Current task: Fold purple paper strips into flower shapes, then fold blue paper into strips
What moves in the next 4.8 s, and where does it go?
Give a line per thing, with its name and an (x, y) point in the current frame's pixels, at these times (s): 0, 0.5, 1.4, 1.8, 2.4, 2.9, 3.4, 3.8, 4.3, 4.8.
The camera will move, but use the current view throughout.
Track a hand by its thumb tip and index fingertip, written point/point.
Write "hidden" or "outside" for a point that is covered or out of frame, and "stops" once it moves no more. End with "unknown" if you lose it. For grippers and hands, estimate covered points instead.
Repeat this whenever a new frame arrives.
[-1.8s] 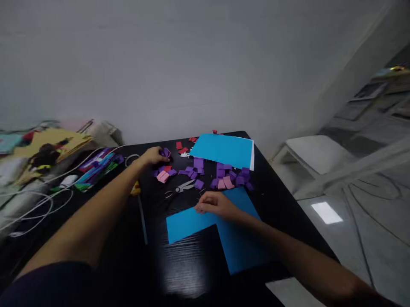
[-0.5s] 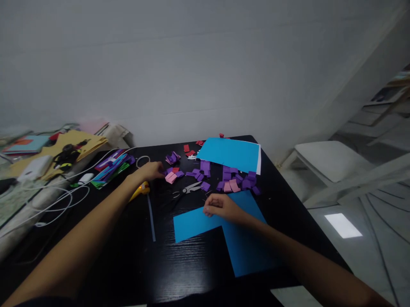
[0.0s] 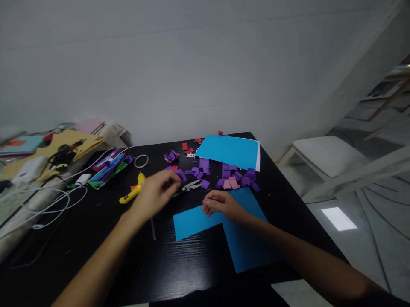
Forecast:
stack of folded purple paper pieces: hidden (209, 200) (207, 201) (206, 201) (205, 207) stops
left hand: (178, 183)/(179, 182) (200, 211)/(206, 211) (193, 173)/(194, 174) (204, 202)/(203, 199) (203, 203)/(199, 197) (205, 203)/(202, 200) (205, 205)/(203, 202) stops
right hand: (203, 201)/(204, 204) (208, 199)/(216, 195) (208, 206)/(206, 197) (209, 208)/(206, 194) (207, 204)/(207, 202) (206, 210)/(213, 203) (208, 207)/(208, 201) (223, 188)/(218, 176) (217, 194)/(212, 191) (215, 198)/(211, 192)

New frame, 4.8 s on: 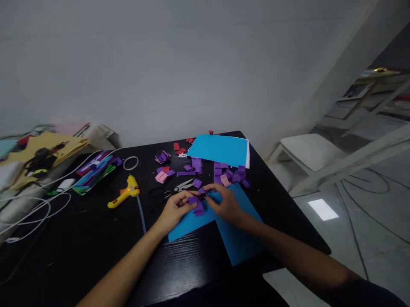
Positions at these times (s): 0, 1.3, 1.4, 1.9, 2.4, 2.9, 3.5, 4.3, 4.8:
folded pink paper piece: (219, 182) (219, 182) (219, 182) (219, 182) (219, 182) (204, 208) (202, 204) hidden hidden
right hand: (207, 196)/(203, 191) (202, 200)/(200, 193) (203, 201)/(200, 194) (202, 202)/(200, 198) (207, 197)/(204, 193) (205, 202)/(202, 204) (201, 200)/(203, 199) stops

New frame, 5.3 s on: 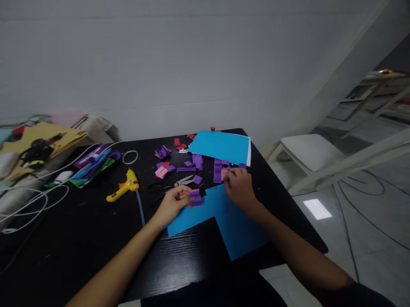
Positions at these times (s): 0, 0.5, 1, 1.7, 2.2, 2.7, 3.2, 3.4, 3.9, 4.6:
folded pink paper piece: (225, 174) (205, 192) (202, 193) (196, 194) hidden hidden hidden hidden hidden hidden
right hand: (227, 180)/(223, 181) (203, 198)/(202, 199) (201, 200)/(202, 194) (202, 196)/(201, 197) (206, 185)/(205, 185) (201, 167)/(194, 163) (199, 189)/(210, 184) (199, 188)/(210, 187) (199, 196)/(194, 185) (197, 188)/(196, 186)

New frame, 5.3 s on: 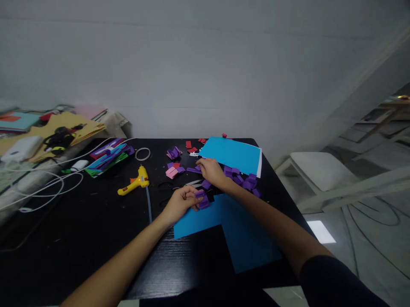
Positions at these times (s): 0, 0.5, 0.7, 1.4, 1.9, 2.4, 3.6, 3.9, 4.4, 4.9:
stack of folded purple paper pieces: (202, 200) (201, 199) (202, 198) (200, 195) (199, 195) (195, 192) (195, 191) (196, 192) (195, 191) (193, 191)
left hand: (206, 198)/(200, 197) (205, 197)/(199, 196) (204, 196)/(198, 196) (202, 193)/(194, 192) (200, 194)/(193, 191) (198, 190)/(198, 181) (195, 189)/(193, 184) (198, 191)/(192, 186) (196, 188)/(190, 189) (193, 188)/(190, 189)
right hand: (201, 166)/(195, 165) (204, 171)/(197, 169) (204, 168)/(199, 168) (204, 190)/(199, 182) (203, 191)/(202, 191) (198, 191)/(199, 190) (198, 186)/(194, 183) (197, 188)/(194, 184) (194, 169)/(192, 168) (186, 170)/(180, 170)

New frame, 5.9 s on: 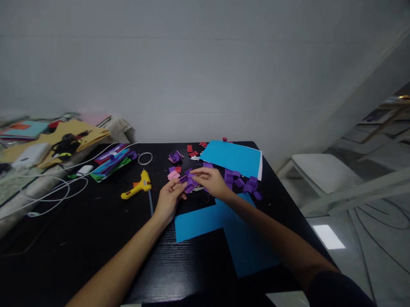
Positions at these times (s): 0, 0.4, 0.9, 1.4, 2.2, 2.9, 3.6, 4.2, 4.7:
stack of folded purple paper pieces: (189, 182) (187, 184) (189, 188) (199, 200) (198, 198) (193, 188) (195, 192) (189, 187) (189, 189)
folded red paper piece: (177, 170) (177, 170) (177, 170) (179, 169) (186, 167) (195, 177) (193, 178) hidden hidden
left hand: (189, 184)/(186, 183) (189, 184)/(186, 181) (192, 186)/(190, 183) (200, 198)/(199, 195) (199, 195)/(197, 194) (191, 186)/(190, 184) (196, 192)/(193, 189) (190, 184)/(186, 182) (193, 186)/(193, 184)
right hand: (191, 177)/(189, 173) (193, 181)/(188, 174) (193, 186)/(192, 183) (179, 170)/(174, 165) (190, 169)/(187, 169) (198, 185)/(197, 185) (195, 181)/(196, 179) (195, 185)/(188, 175) (193, 186)/(192, 182)

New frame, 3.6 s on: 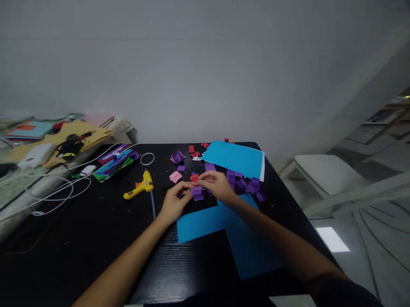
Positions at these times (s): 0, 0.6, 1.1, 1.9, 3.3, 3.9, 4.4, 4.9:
stack of folded purple paper pieces: (197, 193) (191, 187) (190, 190) (196, 196) (202, 201) (202, 201) (204, 205) (206, 205)
left hand: (197, 192)/(195, 190) (192, 185)/(187, 183) (195, 187)/(195, 185) (199, 192)/(197, 189) (206, 201)/(196, 197) (206, 201)/(199, 200) (208, 203)/(202, 202) (210, 204)/(201, 203)
right hand: (197, 182)/(198, 180) (197, 186)/(190, 175) (195, 186)/(194, 183) (198, 167)/(193, 166) (207, 205)/(207, 194) (238, 177)/(236, 171) (218, 193)/(220, 198) (211, 202)/(209, 211)

